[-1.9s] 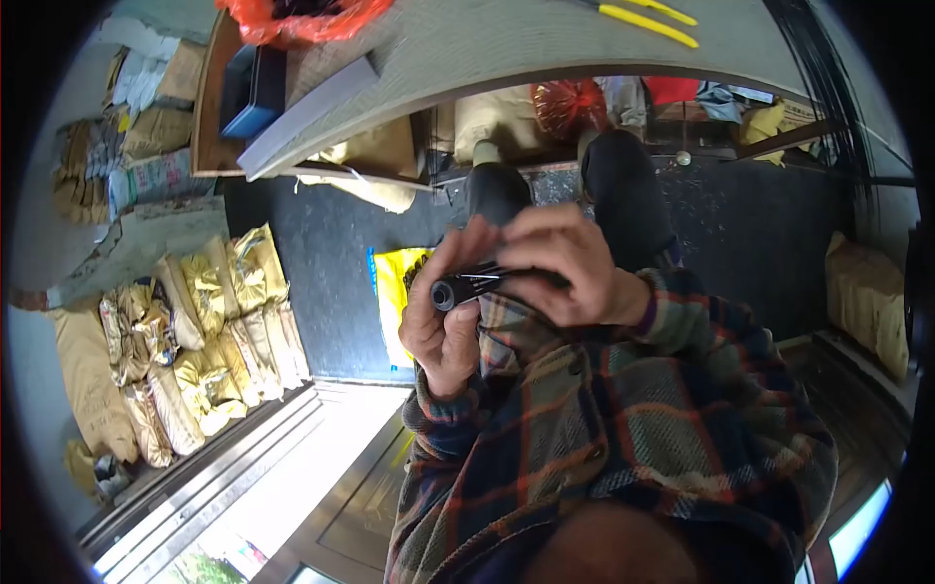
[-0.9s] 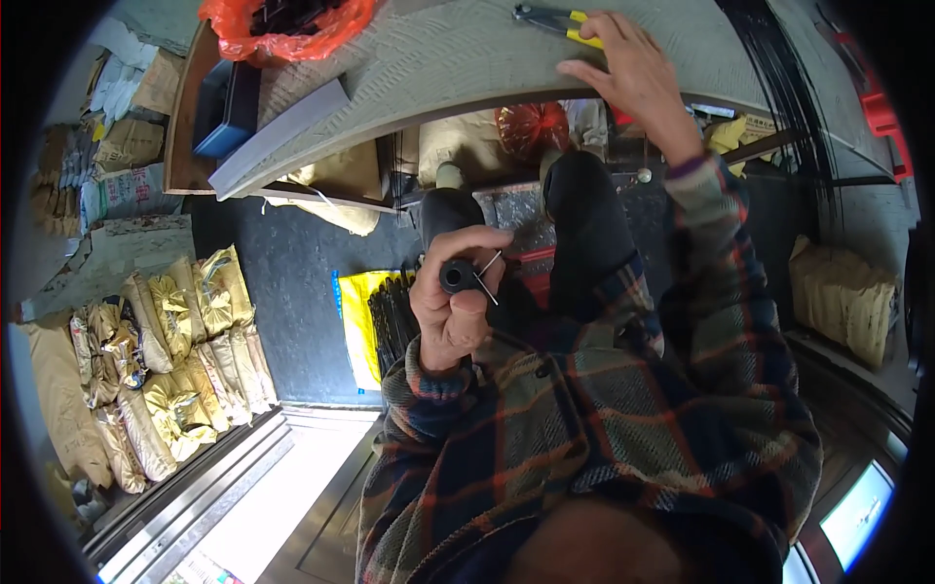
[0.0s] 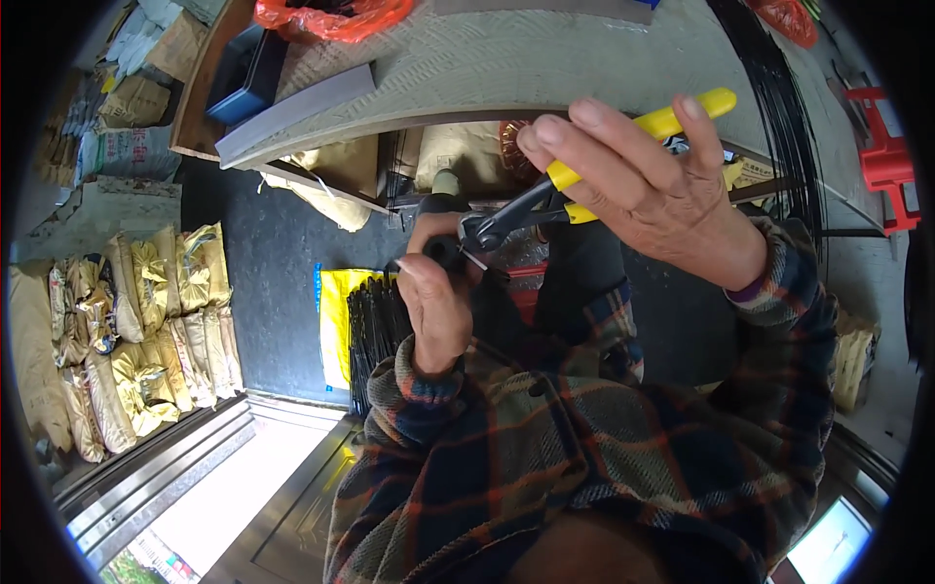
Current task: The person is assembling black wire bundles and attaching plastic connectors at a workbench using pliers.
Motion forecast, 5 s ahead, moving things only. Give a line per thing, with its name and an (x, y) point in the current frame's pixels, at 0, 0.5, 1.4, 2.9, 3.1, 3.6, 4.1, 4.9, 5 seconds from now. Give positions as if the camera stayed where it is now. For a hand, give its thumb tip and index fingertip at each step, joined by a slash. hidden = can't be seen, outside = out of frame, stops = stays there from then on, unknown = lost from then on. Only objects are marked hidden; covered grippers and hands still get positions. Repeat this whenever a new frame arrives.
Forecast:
black rib bundle with plastic connector: (443, 254) (480, 301) (495, 321) (448, 247) (440, 227) (422, 202) (402, 201) (443, 244) (455, 263)
yellow-handled pliers: (552, 197) (589, 287) (601, 313) (528, 235) (520, 217) outside outside (508, 92) (540, 130)
left hand: (379, 261)/(463, 226) (517, 345)/(496, 229) (540, 375)/(550, 294) (431, 253)/(469, 216) (435, 234)/(454, 194) (407, 207)/(442, 187) (383, 203)/(429, 188) (386, 259)/(483, 217) (399, 280)/(484, 227)
right hand: (570, 163)/(527, 141) (619, 319)/(601, 285) (644, 361)/(592, 306) (555, 260)/(556, 241) (548, 253)/(557, 234) (545, 37)/(541, 37) outside (484, 254)/(484, 224) (490, 269)/(490, 238)

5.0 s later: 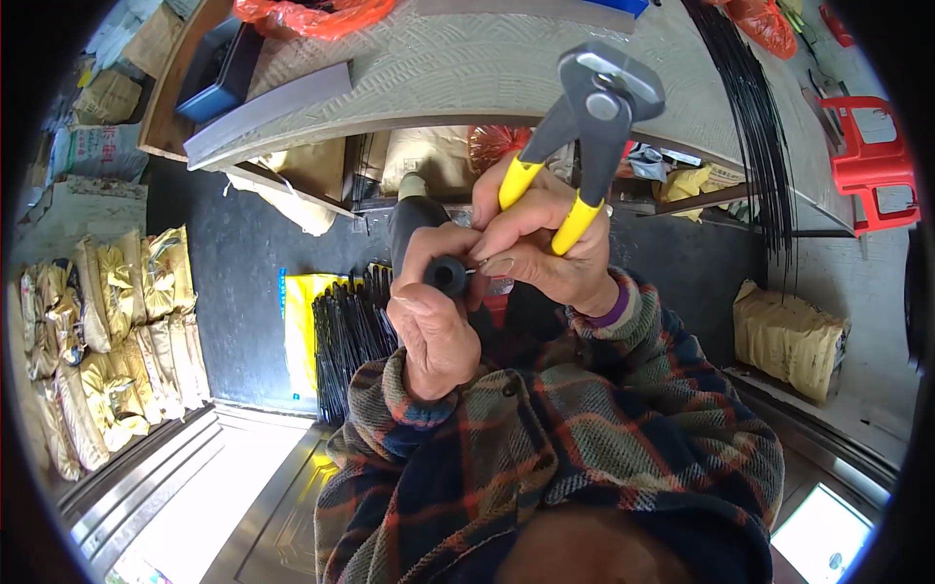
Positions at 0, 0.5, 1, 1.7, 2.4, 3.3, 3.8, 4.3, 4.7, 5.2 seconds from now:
black rib bundle with plastic connector: (444, 276) (492, 299) (483, 310) (463, 296) (419, 291) (430, 301) (384, 297) (246, 344) (373, 313) hidden
yellow-handled pliers: (573, 153) (578, 202) (569, 268) (579, 216) (515, 259) (557, 297) (559, 243) (639, 72) (646, 69) (646, 69)
left hand: (391, 296)/(471, 238) (461, 319)/(514, 263) (443, 334)/(499, 276) (436, 323)/(480, 265) (382, 310)/(440, 260) (392, 317)/(469, 275) (326, 325)/(381, 250) (249, 359)/(243, 330) (355, 278)/(327, 265) (460, 267)/(448, 243)
right hand: (481, 282)/(482, 250) (532, 260)/(539, 245) (516, 313)/(524, 286) (482, 305)/(491, 278) (566, 239)/(551, 216) (593, 312)/(573, 296) (589, 238)/(569, 208) (665, 91)/(671, 67) (737, 136)/(759, 121) (755, 114)/(756, 116)

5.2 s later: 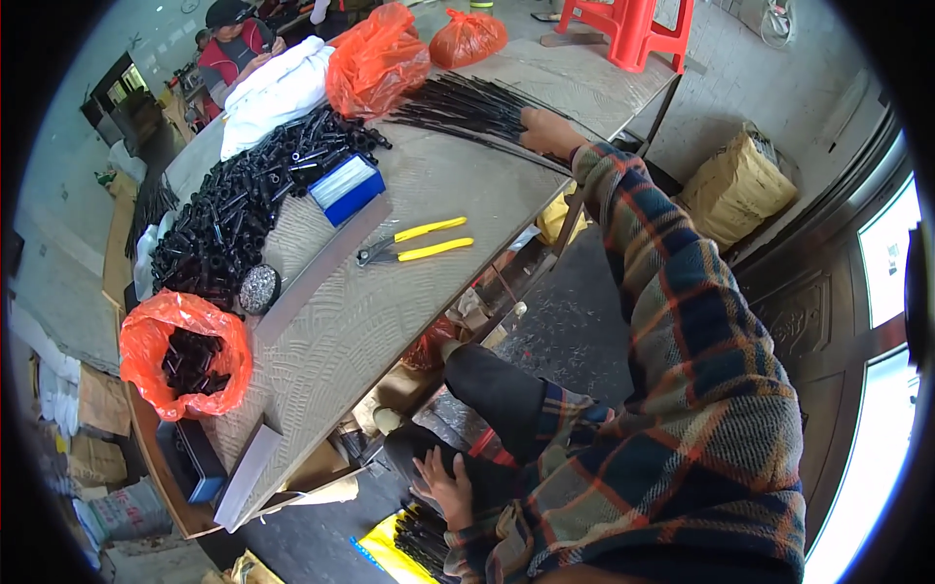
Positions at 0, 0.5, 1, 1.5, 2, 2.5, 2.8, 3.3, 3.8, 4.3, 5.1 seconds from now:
bundle of black wire ribs: (504, 128) (500, 145) (525, 30) (451, 34) (404, 93) (356, 309) (187, 362) (309, 285) (311, 297) (282, 319) (279, 315)
left hand: (457, 459)/(435, 450) (458, 460)/(443, 451) (457, 459)/(446, 451) (470, 465)/(459, 458) (459, 289)/(449, 270) (292, 259)/(320, 253) (162, 348)/(208, 337) (243, 261)/(277, 237) (248, 284)/(275, 254) (220, 296)/(239, 252) (273, 299)/(275, 251)
right hand: (524, 134)/(527, 131) (515, 161)/(520, 148) (526, 46)/(542, 61) (429, 57)/(432, 50) (375, 119)/(393, 124) (381, 319)/(373, 330) (413, 147)/(395, 174) (331, 310)/(335, 308) (328, 322)/(315, 326) (357, 368)/(333, 346) (329, 335)/(326, 341)

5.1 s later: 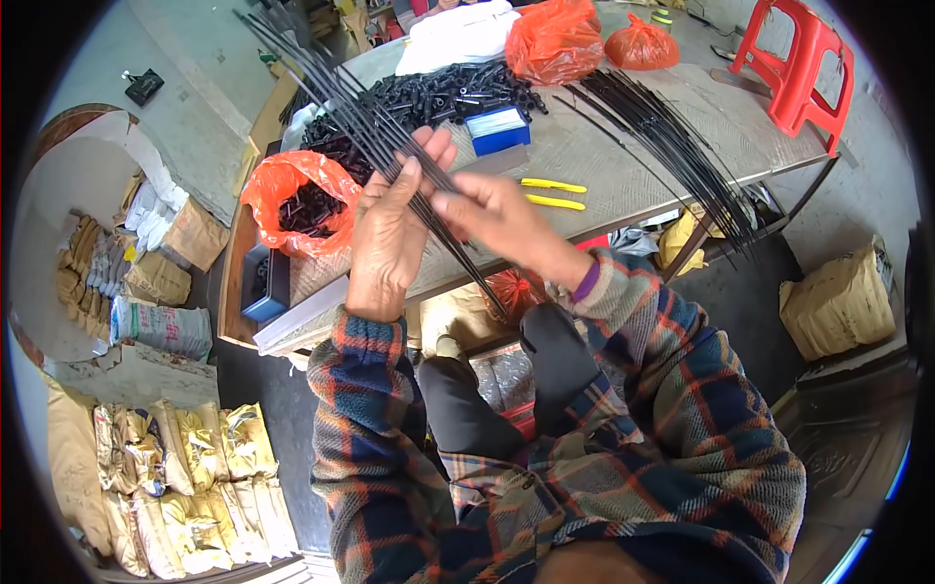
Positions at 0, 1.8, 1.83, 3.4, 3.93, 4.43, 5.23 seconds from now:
bundle of black wire ribs: (409, 175) (450, 274) (454, 270) (450, 279) stops
left hand: (411, 159)/(425, 136) (465, 287)/(449, 230) (467, 287)/(451, 229) (439, 276)/(448, 232) (434, 272)/(447, 231) (430, 276)/(448, 233) (438, 275)/(450, 232)
right hand: (438, 204)/(433, 210) (492, 323)/(484, 305) (497, 322)/(489, 309) (461, 139)/(457, 138) (460, 167)/(447, 165) (458, 168)/(445, 168) (444, 166)/(441, 166)

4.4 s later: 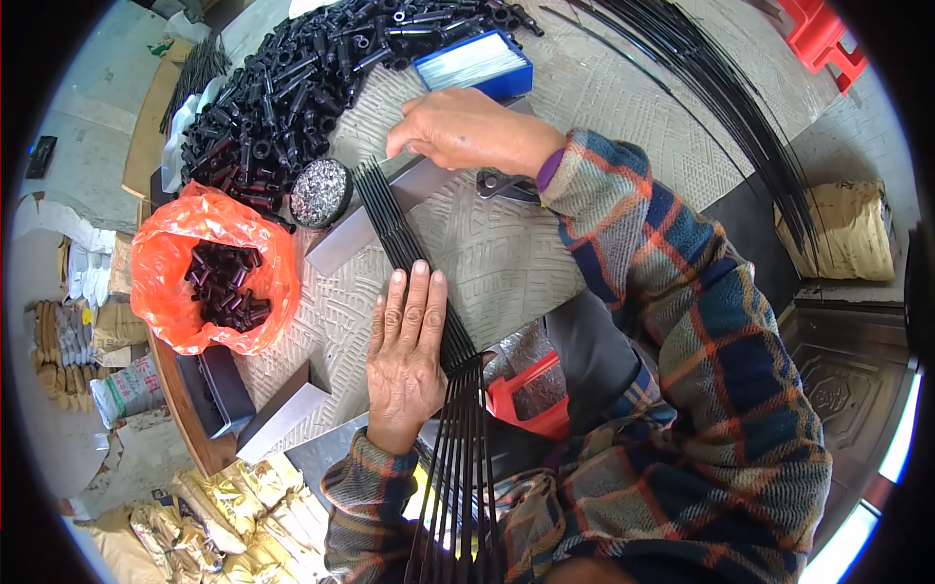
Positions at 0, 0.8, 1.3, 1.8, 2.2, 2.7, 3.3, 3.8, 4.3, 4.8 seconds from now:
bundle of black wire ribs: (457, 355) (460, 354) (464, 350) (464, 348) (469, 366) (479, 373) stops
left hand: (427, 342)/(437, 273) (437, 338)/(441, 271) (454, 342)/(449, 273) (456, 346)/(454, 277) (488, 366)/(453, 292) (479, 362)/(451, 302) unknown
right hand: (423, 145)/(401, 148) (399, 146)/(394, 147) (411, 137)/(396, 127) (399, 140)/(393, 138) (478, 54)/(477, 47) (409, 154)/(404, 163) (423, 151)/(410, 160) (411, 155)/(402, 165) (394, 166)/(395, 162) (390, 160)/(391, 153)

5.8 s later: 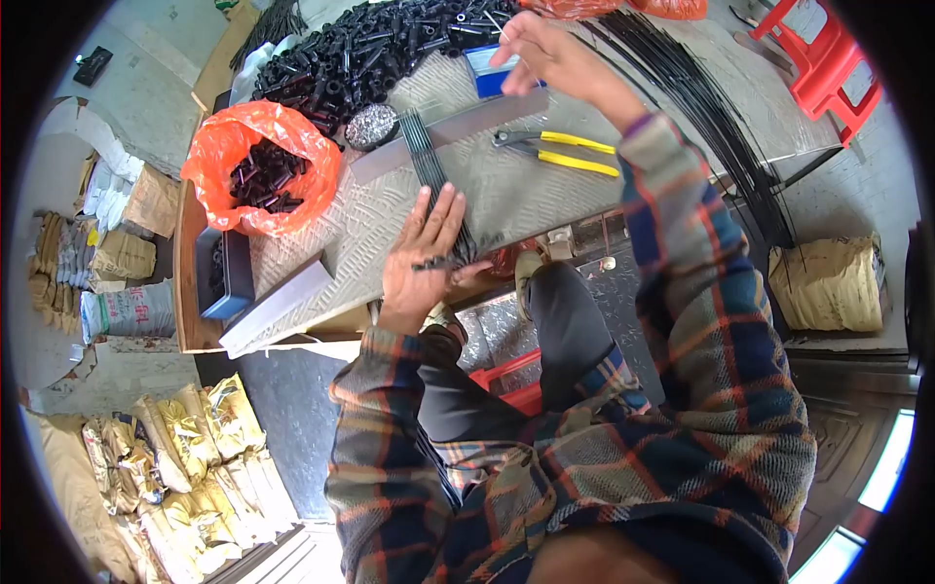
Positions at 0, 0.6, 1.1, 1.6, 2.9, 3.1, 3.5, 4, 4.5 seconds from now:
bundle of black wire ribs: (462, 245) (469, 273) (475, 262) (472, 276) (509, 303) (692, 411) (445, 304) (476, 337) (505, 426)
thin silver wire: hidden (458, 181) (470, 178) (478, 199) hidden hidden hidden hidden hidden
left hand: (486, 266)/(465, 196) (455, 202)/(459, 158) (463, 205)/(473, 174) (477, 231)/(475, 188) (491, 277)/(493, 230) (536, 328)/(528, 311) (457, 340)/(440, 315) (521, 408)/(526, 398) (501, 451)/(530, 415)
right hand: (521, 49)/(511, 48) (513, 179)/(487, 166) (535, 170)/(494, 156) (509, 203)/(508, 188) (651, 424)/(644, 426) (854, 507)/(853, 493) (548, 389)/(536, 378) (508, 397)/(504, 389) (537, 377)/(505, 359)

